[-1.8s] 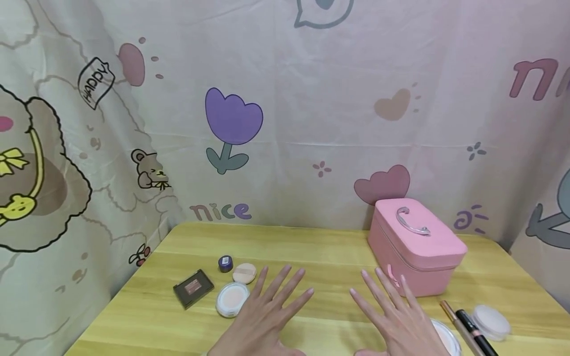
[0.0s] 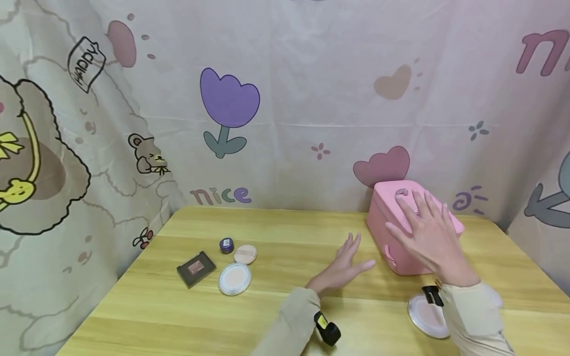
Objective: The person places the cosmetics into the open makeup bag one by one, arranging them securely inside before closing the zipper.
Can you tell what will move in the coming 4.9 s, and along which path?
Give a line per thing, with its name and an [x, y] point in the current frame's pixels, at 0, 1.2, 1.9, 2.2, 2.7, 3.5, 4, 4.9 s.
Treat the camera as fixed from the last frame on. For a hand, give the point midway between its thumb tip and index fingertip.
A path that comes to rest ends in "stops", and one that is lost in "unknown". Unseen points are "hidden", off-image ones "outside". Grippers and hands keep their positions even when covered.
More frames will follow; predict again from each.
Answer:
pink makeup case with silver handle: [410, 225] [409, 228] [407, 228] [403, 229] [399, 232] [388, 235] [376, 237] [358, 241]
left hand: [364, 248] [394, 238] [398, 237] [385, 232] [374, 233] [360, 233] [349, 236] [328, 242]

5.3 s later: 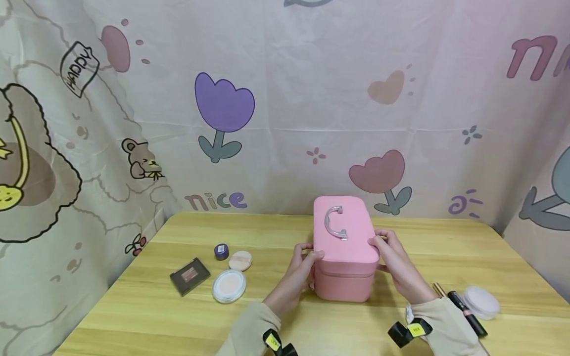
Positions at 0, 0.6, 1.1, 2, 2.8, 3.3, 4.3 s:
pink makeup case with silver handle: [344, 248] [334, 255] [333, 256] [330, 258] stops
left hand: [314, 252] [302, 261] [300, 262] [296, 262] [295, 270] stops
right hand: [368, 239] [358, 246] [356, 247] [346, 234] [298, 265] [298, 264] [321, 238]

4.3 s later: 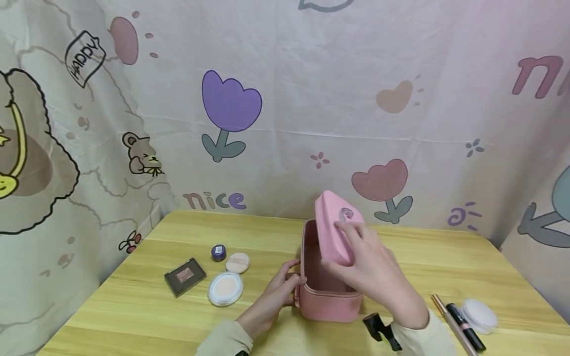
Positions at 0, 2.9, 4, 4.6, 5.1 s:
left hand: [297, 273] [298, 276] [270, 274] [241, 273] [224, 278]
right hand: [324, 244] [428, 254] stops

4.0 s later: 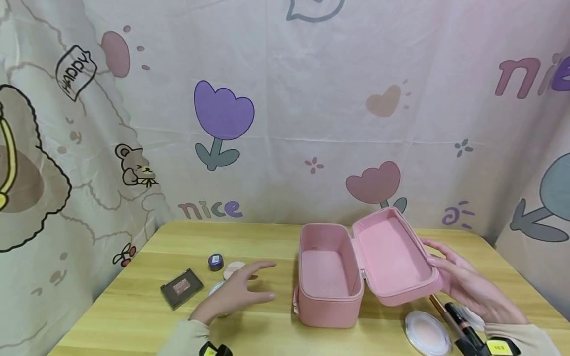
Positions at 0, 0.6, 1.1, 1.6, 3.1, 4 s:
round white powder compact: [223, 297] [223, 297] [223, 297] [224, 298] [228, 296] [238, 297]
left hand: [268, 280] [238, 281] [222, 287] [211, 296] [223, 296] [232, 298]

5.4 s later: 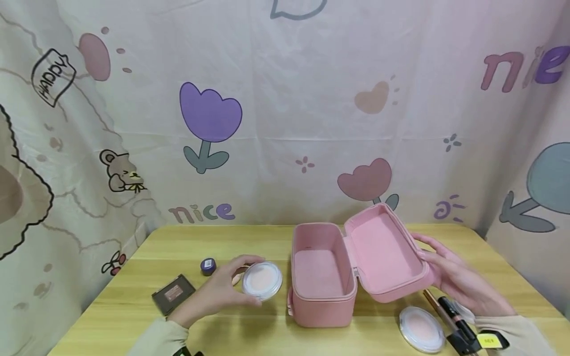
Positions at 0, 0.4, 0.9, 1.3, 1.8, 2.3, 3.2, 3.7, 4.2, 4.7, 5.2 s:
round white powder compact: [262, 281] [275, 277] [283, 271] [297, 271] [307, 270] [319, 273] [334, 273] [333, 274] [334, 276] [328, 287] [328, 287]
left hand: [257, 284] [270, 281] [280, 275] [294, 275] [306, 275] [318, 277] [332, 278] [331, 280] [331, 282] [334, 264] [329, 250]

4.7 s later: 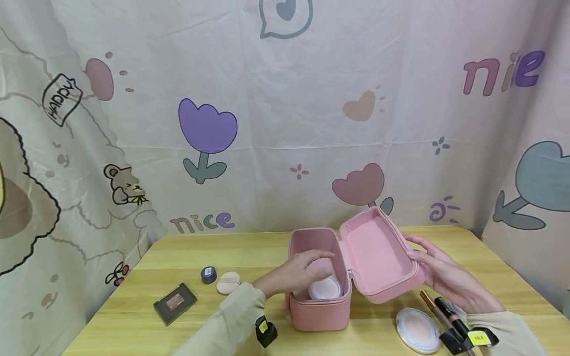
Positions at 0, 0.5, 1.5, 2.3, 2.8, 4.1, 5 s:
left hand: [329, 265] [323, 252] [331, 268] [295, 244] [250, 230] [161, 235] [125, 241]

